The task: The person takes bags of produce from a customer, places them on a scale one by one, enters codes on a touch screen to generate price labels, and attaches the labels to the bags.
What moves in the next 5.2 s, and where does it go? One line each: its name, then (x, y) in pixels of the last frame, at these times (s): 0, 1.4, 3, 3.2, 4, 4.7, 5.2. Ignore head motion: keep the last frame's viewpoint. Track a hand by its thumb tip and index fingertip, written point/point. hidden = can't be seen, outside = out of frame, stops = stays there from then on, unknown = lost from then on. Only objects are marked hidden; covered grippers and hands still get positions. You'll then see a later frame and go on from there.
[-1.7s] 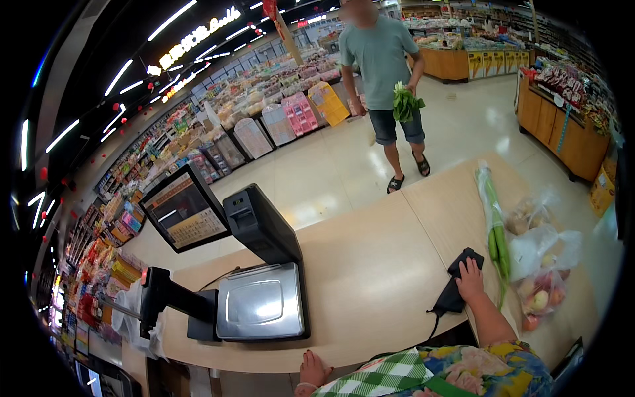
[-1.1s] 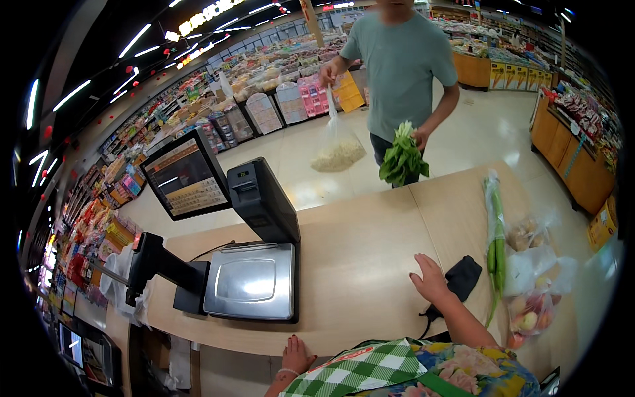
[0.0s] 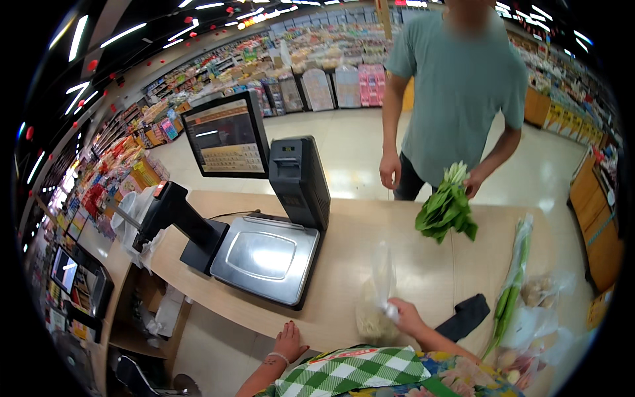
clear plastic bag of noodles: (377, 316) (281, 256) (297, 273) (297, 273) (297, 273) (287, 269) (285, 273)
left hand: (307, 347)/(295, 326) (264, 282)/(253, 259) (214, 142)/(212, 145) (214, 142)/(212, 145) (231, 198)/(234, 181) (248, 279)/(249, 269) (249, 289)/(250, 285)
right hand: (385, 310)/(383, 307) (294, 266)/(295, 258) (360, 322)/(360, 318) (359, 322)/(359, 318) (359, 322)/(359, 318) (294, 208)/(296, 200) (290, 171)/(290, 171)

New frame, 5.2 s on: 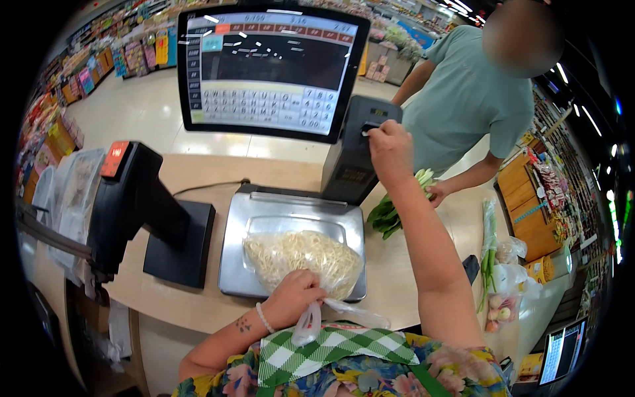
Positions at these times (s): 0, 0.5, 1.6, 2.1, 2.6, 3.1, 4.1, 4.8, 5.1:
clear plastic bag of noodles: (303, 262) (298, 262) (430, 257) (431, 251) stops
bunch of leafy greens: (395, 208) (395, 208) (395, 208) (395, 208) (324, 239) (306, 242) (292, 257) stops
left hand: (318, 304)/(321, 298) (326, 306)/(330, 298) (330, 297)/(327, 280) (347, 271)/(344, 249) (333, 252)/(338, 212) (325, 254)/(316, 223) (349, 174)/(345, 142) (243, 71)/(224, 79) (243, 80)/(227, 86)
right hand: (372, 141)/(372, 141) (350, 291)/(342, 273) (447, 248)/(452, 241) (400, 286)/(401, 277) (388, 292)/(387, 288) stops

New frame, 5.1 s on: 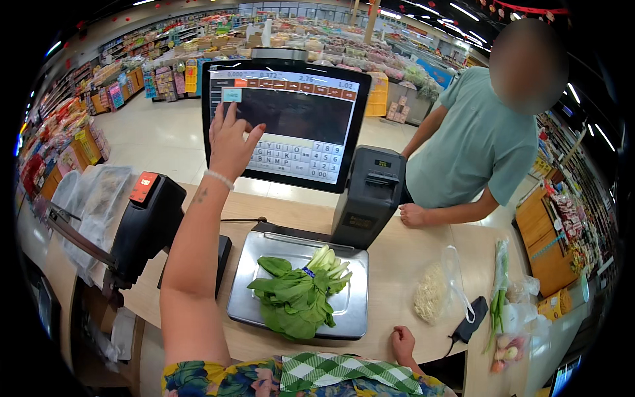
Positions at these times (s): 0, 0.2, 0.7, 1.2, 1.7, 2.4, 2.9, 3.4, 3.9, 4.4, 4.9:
bunch of leafy greens: (299, 293) (299, 293) (310, 294) (311, 295) (310, 298) (307, 292) (304, 293) (308, 294) (359, 297) (400, 285) (396, 285)
left hand: (261, 130)/(248, 135) (282, 201)/(271, 199) (320, 294)/(299, 278) (321, 297)/(302, 278) (323, 297)/(304, 278) (316, 298)/(295, 273) (314, 294)/(297, 276) (313, 293)/(300, 276) (362, 306)/(355, 280) (393, 299)/(391, 275) (368, 334)/(373, 326)
right hand: (396, 333)/(396, 329) (395, 331)/(394, 327) (385, 214)/(386, 206) (344, 223)/(343, 221) (343, 299)/(333, 287) (347, 310)/(344, 302) (325, 304)/(323, 291) (319, 306)/(323, 288) (378, 299)/(383, 281) (411, 291)/(423, 281) (403, 318)/(410, 308)

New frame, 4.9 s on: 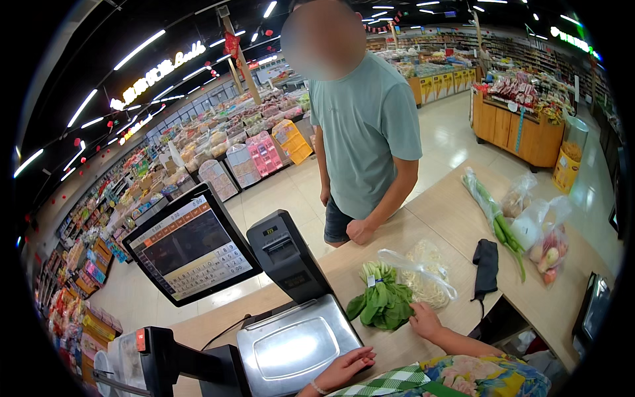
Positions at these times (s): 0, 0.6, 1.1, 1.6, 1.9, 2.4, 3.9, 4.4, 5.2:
clear plastic bag of noodles: (429, 281) (425, 251) stops
bunch of leafy greens: (382, 299) (382, 299) (382, 299) (382, 299) (382, 299) (380, 296) (390, 282) stops
black cloth drawstring pouch: (485, 268) (485, 268) (485, 268) (485, 268) (485, 268) (485, 268) (487, 260) (410, 327) (451, 304)
left hand: (365, 360)/(372, 349) (354, 368)/(360, 356) (355, 386)/(353, 373) outside/(329, 394) outside/(331, 396) (325, 391)/(329, 392) (336, 388)/(334, 388) (335, 394)/(333, 393) outside/(327, 395)
right hand: (412, 319)/(412, 306) (406, 283)/(405, 270) (423, 325)/(418, 323) (423, 325)/(419, 323) (410, 330)/(406, 329) (371, 329)/(368, 320) (473, 287)/(477, 274) (410, 358)/(398, 351) (486, 292)/(485, 283)

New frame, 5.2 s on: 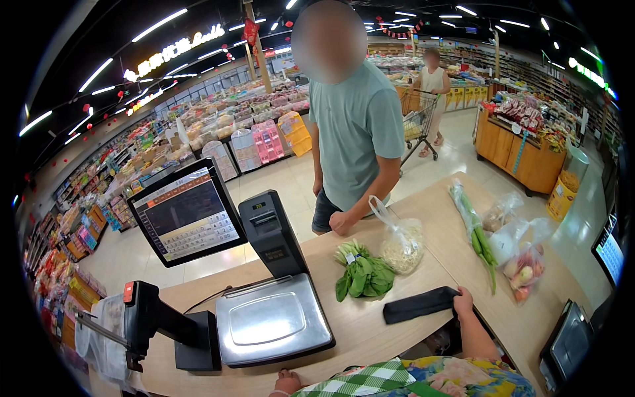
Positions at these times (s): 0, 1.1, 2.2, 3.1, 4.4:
black cloth drawstring pouch: (421, 304) (336, 365) (222, 390) (249, 381) (325, 352)
left hand: (297, 380)/(292, 373) (328, 377)/(323, 361) outside (232, 381)/(231, 373) (299, 343)/(292, 322)
right hand: (456, 299)/(457, 290) (347, 358)/(331, 355) (367, 355)/(361, 353) (346, 336)/(336, 334) (300, 297)/(304, 307)

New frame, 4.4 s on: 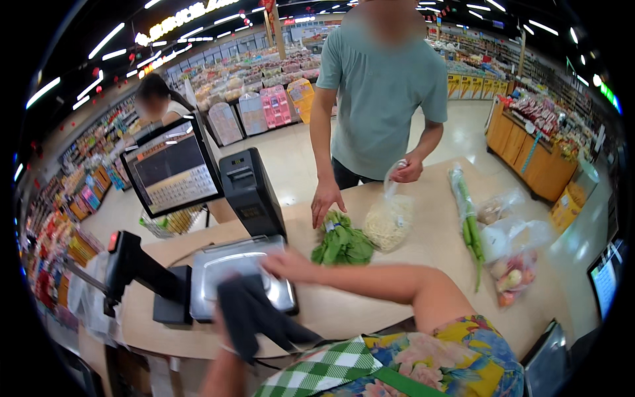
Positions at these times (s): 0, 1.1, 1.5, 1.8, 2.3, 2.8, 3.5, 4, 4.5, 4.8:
black cloth drawstring pouch: (253, 313) (158, 295) (226, 273) (275, 293) (298, 298) (387, 212) (366, 255) (372, 268) stops
left hand: (239, 300)/(238, 278) (150, 277)/(158, 260) (207, 252)/(228, 243) (277, 283)/(280, 272) (296, 288)/(301, 279) (283, 285)/(287, 279) (304, 294)/(307, 289) (309, 304)/(314, 298) (291, 347)/(296, 341) (250, 383)/(253, 376)
right hand: (257, 256)/(261, 267) (214, 228)/(200, 213) (284, 93)/(263, 96) (276, 269)/(268, 252) (323, 316)/(308, 303) (381, 213)/(384, 192) (363, 276)/(363, 269) (339, 288)/(337, 281) (343, 324)/(341, 318) (312, 354)/(309, 346)

